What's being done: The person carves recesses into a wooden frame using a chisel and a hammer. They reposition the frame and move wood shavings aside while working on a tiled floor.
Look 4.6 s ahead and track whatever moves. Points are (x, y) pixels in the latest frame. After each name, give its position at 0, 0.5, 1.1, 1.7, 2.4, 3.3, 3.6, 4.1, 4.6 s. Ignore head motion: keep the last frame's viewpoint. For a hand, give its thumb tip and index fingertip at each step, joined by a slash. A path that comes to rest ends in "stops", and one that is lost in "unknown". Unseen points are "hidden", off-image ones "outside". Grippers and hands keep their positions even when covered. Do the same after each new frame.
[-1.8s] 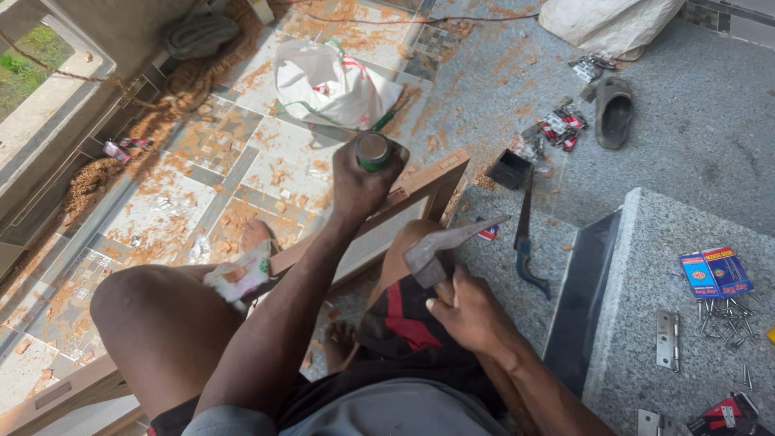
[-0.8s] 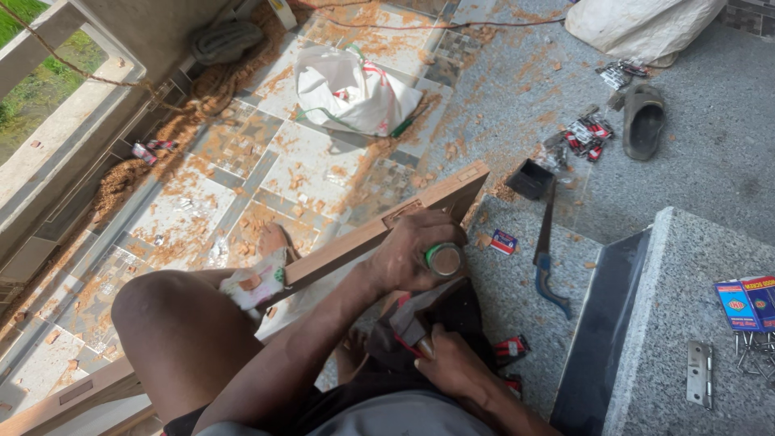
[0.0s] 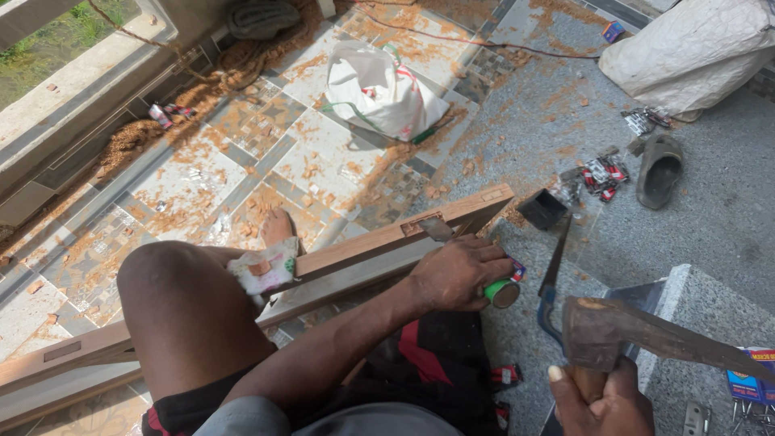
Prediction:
green-handled chisel: (470, 262) (472, 264) (479, 246) (481, 264) (473, 262) (373, 187) (403, 189) (495, 183) (510, 174)
adze-style hammer with wooden handle: (596, 378) (575, 393) (549, 386) (562, 401) (536, 363) (451, 383) stops
left hand: (486, 298)/(507, 272) (488, 302)/(507, 280) (506, 286)/(517, 268) (499, 304)/(529, 278) (500, 294)/(521, 274) (397, 173)/(388, 156) (440, 189)/(432, 169) (537, 176)/(535, 153) (559, 172)/(553, 151)
right hand: (546, 369)/(574, 352) (536, 377)/(580, 350) (518, 383)/(541, 356) (533, 395)/(561, 368) (507, 367)/(542, 344) (434, 398)/(455, 377) stops

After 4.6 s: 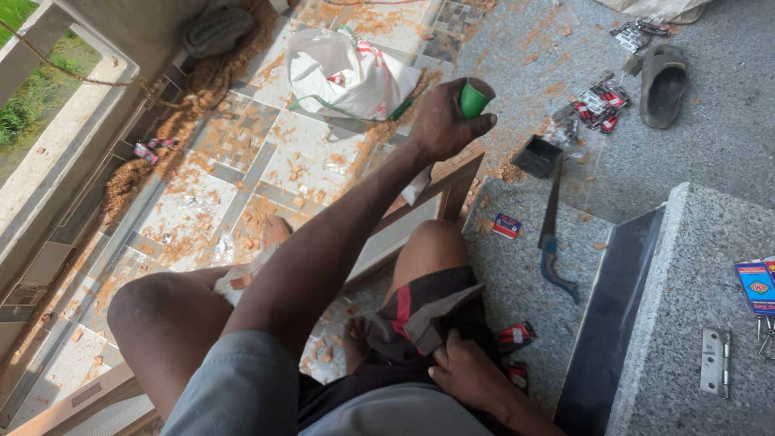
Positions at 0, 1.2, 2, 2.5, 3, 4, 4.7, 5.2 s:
green-handled chisel: (448, 136) (452, 135) (453, 134) (446, 137) (438, 144) (432, 154) stops
adze-style hammer with wooden handle: (446, 356) (468, 329) (596, 138) (571, 141) (552, 142) (539, 156) (535, 159) (524, 167)
left hand: (494, 120)/(485, 99) (489, 122)/(489, 95) (485, 125)/(485, 102) (478, 126)/(480, 103) (472, 133)/(478, 109) (470, 143)/(469, 117) (465, 145)/(469, 119) (467, 150)/(468, 124)
right hand: (433, 368)/(451, 350) (451, 335)/(472, 318) (557, 110)/(585, 89) (541, 119)/(570, 95) (529, 129)/(554, 104) (519, 148)/(541, 125) (516, 136)/(542, 119) (511, 146)/(541, 124)

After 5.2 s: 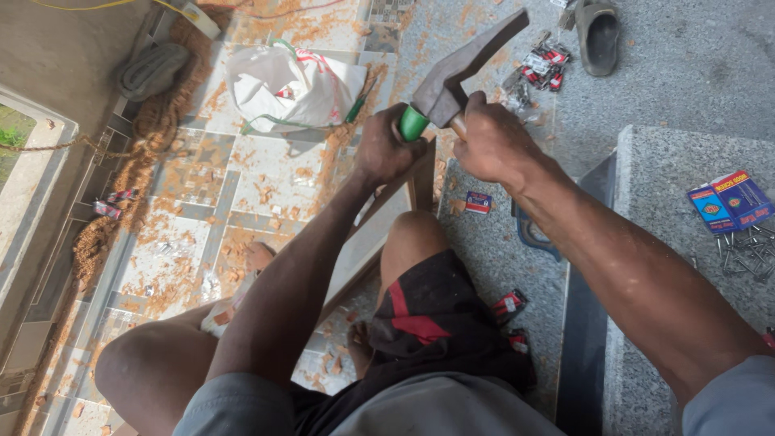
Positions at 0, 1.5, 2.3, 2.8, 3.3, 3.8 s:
green-handled chisel: (392, 157) (314, 185) (342, 173) (337, 180) (354, 147) (399, 138)
adze-style hammer with wooden handle: (480, 148) (457, 290) (448, 307) (417, 158) (496, 200) (537, 203)
left hand: (423, 143)/(418, 118) (348, 161)/(342, 142) (368, 163)/(361, 153) (358, 166)/(352, 159) (378, 133)/(371, 125) (427, 120)/(427, 96)
right hand: (463, 130)/(486, 104) (429, 279)/(440, 252) (419, 298)/(433, 274) (379, 125)/(392, 80) (464, 197)/(485, 154) (506, 199)/(535, 169)

